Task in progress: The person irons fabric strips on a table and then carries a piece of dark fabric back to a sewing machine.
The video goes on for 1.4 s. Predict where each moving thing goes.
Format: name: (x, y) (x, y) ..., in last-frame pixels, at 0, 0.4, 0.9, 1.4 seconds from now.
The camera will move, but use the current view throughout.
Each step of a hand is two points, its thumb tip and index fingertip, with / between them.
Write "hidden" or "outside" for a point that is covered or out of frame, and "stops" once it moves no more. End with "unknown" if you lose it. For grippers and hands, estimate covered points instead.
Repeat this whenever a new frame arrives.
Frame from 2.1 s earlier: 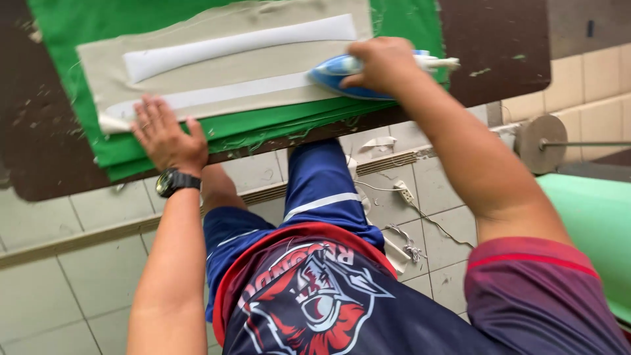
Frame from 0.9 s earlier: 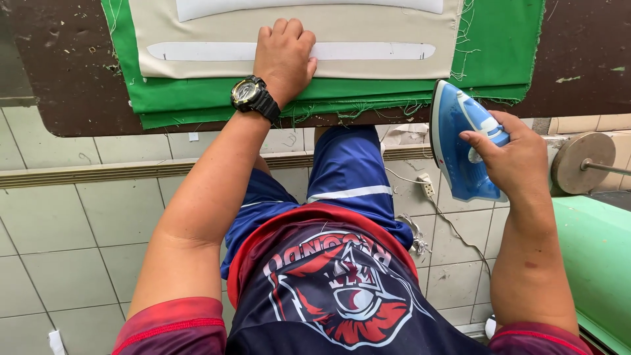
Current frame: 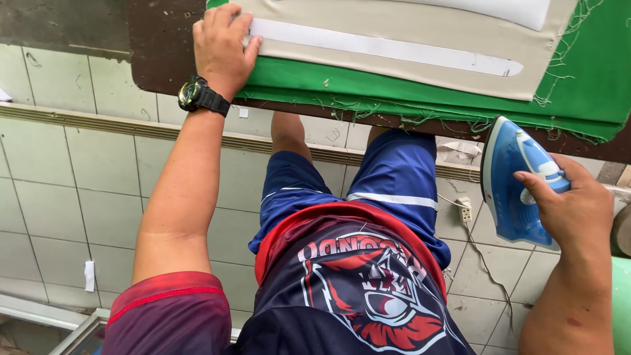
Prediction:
blue and white iron: (525, 184) (520, 181) (522, 176) (462, 44)
left hand: (259, 38)/(252, 19) (242, 36)/(241, 20) (263, 27)/(255, 12) (367, 27)/outside
right hand: (519, 172)/(544, 160) (514, 169)/(541, 157) (514, 163)/(543, 146) (439, 29)/(474, 13)

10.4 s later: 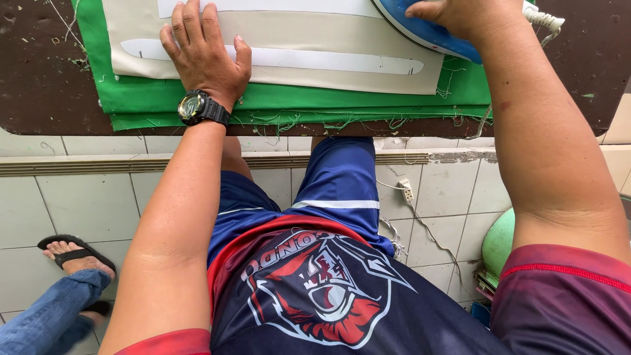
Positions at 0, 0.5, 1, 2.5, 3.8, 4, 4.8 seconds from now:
blue and white iron: (446, 22) (451, 35) (457, 48) (434, 70) (431, 83) (436, 78) hidden
left hand: (240, 39)/(211, 6) (241, 38)/(212, 7) (243, 40)/(213, 10) (244, 42)/(215, 2) (245, 38)/outside (246, 39)/(212, 1) (223, 34)/outside

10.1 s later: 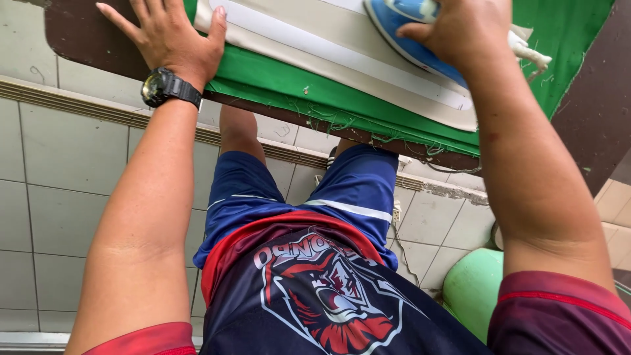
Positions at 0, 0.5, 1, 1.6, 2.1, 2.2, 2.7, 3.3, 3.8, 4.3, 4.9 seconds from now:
blue and white iron: (434, 32) (428, 38) (422, 44) (555, 134) (549, 135) stops
beige fabric with fused white strips: (357, 37) (357, 37) (357, 37) (354, 42) (357, 42) (358, 41) (366, 43) (392, 54) (361, 96) (350, 107) (347, 108)
left hand: (221, 4)/outside (220, 8)/outside outside outside outside outside outside outside (195, 81)/(198, 74) (232, 120)/(228, 123) (214, 122)/(222, 117)

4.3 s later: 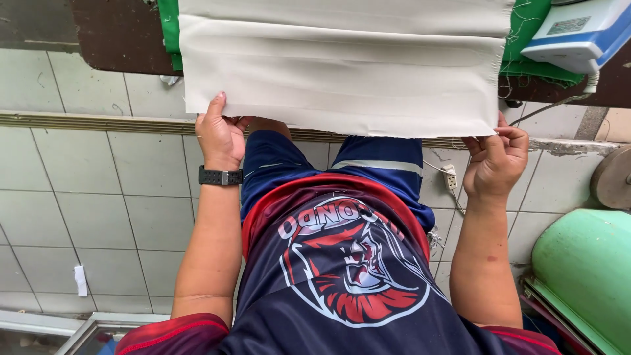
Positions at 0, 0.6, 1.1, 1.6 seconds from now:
beige fabric with fused white strips: (343, 59) (341, 62) (339, 57) outside
left hand: (222, 94)/(222, 98) (209, 100)/(219, 95) (196, 93)/(207, 85) outside
right hand: (485, 133)/(500, 134) (485, 140)/(496, 137) (493, 139)/(503, 138) outside

